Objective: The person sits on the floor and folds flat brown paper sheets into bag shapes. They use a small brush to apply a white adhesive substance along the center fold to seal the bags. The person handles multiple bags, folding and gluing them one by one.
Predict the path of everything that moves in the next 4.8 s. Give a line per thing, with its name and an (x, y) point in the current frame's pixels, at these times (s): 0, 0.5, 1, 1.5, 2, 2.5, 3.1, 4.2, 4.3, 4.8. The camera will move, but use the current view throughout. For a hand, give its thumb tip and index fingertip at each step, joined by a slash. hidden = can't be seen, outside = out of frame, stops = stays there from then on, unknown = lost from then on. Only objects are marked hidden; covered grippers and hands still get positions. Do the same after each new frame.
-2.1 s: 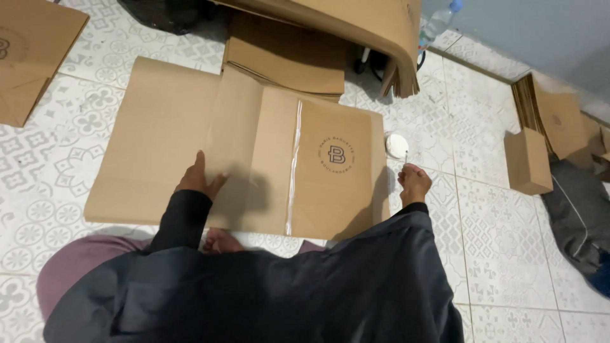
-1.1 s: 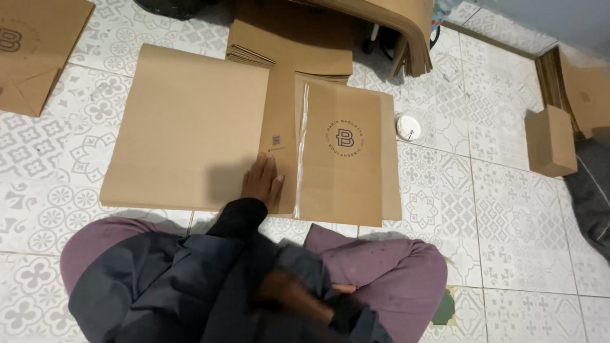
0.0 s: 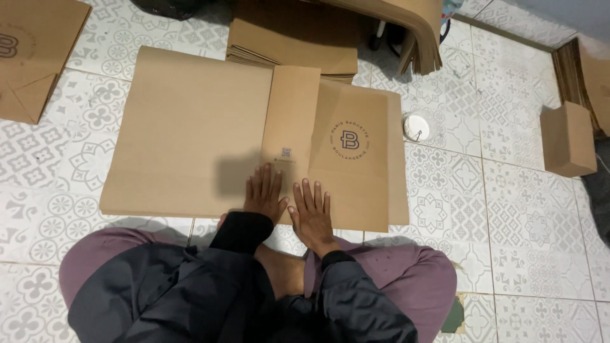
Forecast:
left hand: (289, 200)/(280, 172) (292, 169)/(280, 144) (287, 156)/(276, 136) (292, 138)/(286, 113) (292, 127)/(284, 105) (291, 124)/(286, 107) (291, 99)/(280, 81) (286, 171)/(270, 146) stops
right hand: (290, 208)/(295, 185) (288, 209)/(294, 187) (297, 165)/(304, 146) (293, 153)/(298, 136) (294, 152)/(298, 135) (297, 104)/(302, 88) (296, 103)/(302, 86) (289, 108)/(303, 94) (288, 117)/(302, 101) (290, 159)/(301, 139)

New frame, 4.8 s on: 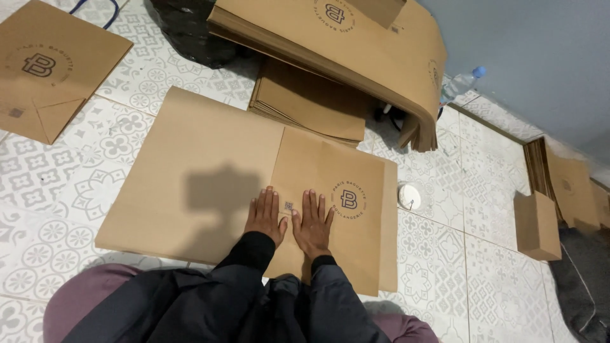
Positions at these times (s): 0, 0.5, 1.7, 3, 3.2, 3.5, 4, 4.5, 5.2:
left hand: (288, 219)/(276, 195) (288, 232)/(276, 205) (292, 240)/(291, 216) (293, 261)/(296, 236) (298, 266)/(295, 236) (297, 267)/(295, 236) (296, 281)/(295, 242) (292, 282)/(294, 243) (283, 265)/(293, 240)
right hand: (294, 212)/(306, 193) (294, 211)/(305, 193) (295, 232)/(304, 214) (291, 267)/(302, 245) (291, 288)/(299, 264) (292, 294)/(297, 271) (296, 289)/(296, 270) (295, 251)/(298, 229) (302, 178)/(309, 161)

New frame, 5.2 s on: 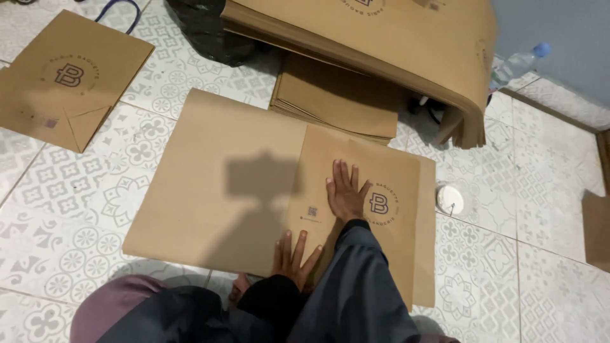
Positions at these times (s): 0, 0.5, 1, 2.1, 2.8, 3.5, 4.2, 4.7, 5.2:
brown paper bag sheet with logo: (355, 210) (355, 208) (356, 209) (358, 217) (359, 222) (364, 226) (355, 199) (344, 144) (341, 104)
left hand: (310, 271)/(320, 246) (307, 260)/(320, 245) (305, 255)/(312, 239) (310, 261)/(324, 249) (324, 289)/(316, 240) (291, 259)/(294, 235) (275, 249)/(270, 225) (276, 184)/(273, 162) (260, 106)/(255, 102)
right hand: (330, 180)/(337, 161) (331, 156)/(341, 140) (332, 154)/(340, 139) (319, 226)/(332, 203) (375, 292)/(372, 281) (427, 301)/(429, 288) (419, 277)/(425, 264) (401, 208)/(404, 201) (385, 160)/(400, 152)

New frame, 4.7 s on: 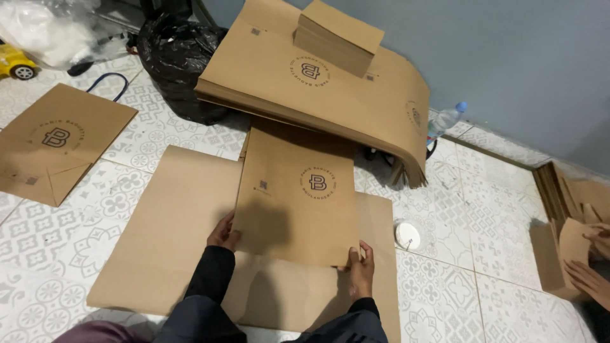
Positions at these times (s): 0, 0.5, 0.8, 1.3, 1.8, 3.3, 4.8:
brown paper bag sheet with logo: (298, 192) (296, 160) (297, 152) (297, 152) (304, 145) stops
brown paper bag sheet with logo: (238, 262) (238, 262) (238, 262) (238, 262) (238, 262) (261, 234) (270, 233)
left hand: (238, 231)/(236, 210) (225, 161)/(221, 158) (245, 132)/(238, 128) (255, 132)/(240, 131) (268, 240)/(255, 222) (352, 282)/(344, 260) (248, 254)/(237, 231)
right hand: (354, 248)/(358, 242) (339, 205)/(352, 197) (338, 183)/(350, 174) (341, 179)/(356, 171) (354, 261)/(365, 250) (349, 307)/(351, 311) (296, 260)/(302, 240)

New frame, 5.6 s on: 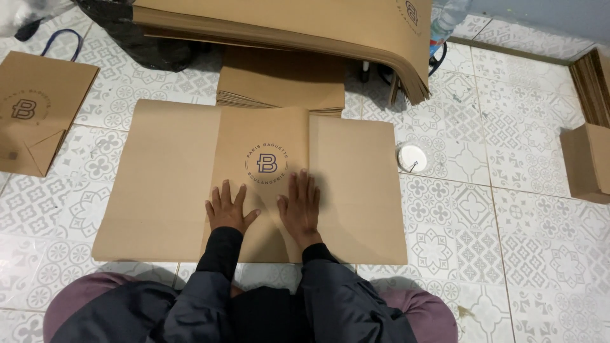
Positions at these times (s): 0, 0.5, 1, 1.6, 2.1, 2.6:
brown paper bag sheet with logo: (261, 183) (263, 181) (265, 179) (289, 202) stops
left hand: (259, 212)/(244, 187) (261, 211)/(246, 184) (260, 211)/(247, 186) (273, 204)/(266, 175) (283, 200)/(273, 168) (282, 200)/(271, 168)
right hand: (278, 197)/(292, 175) (280, 197)/(295, 176) (290, 203)/(302, 175) (308, 231)/(325, 205) (314, 158)/(325, 138) (271, 148)/(275, 134)

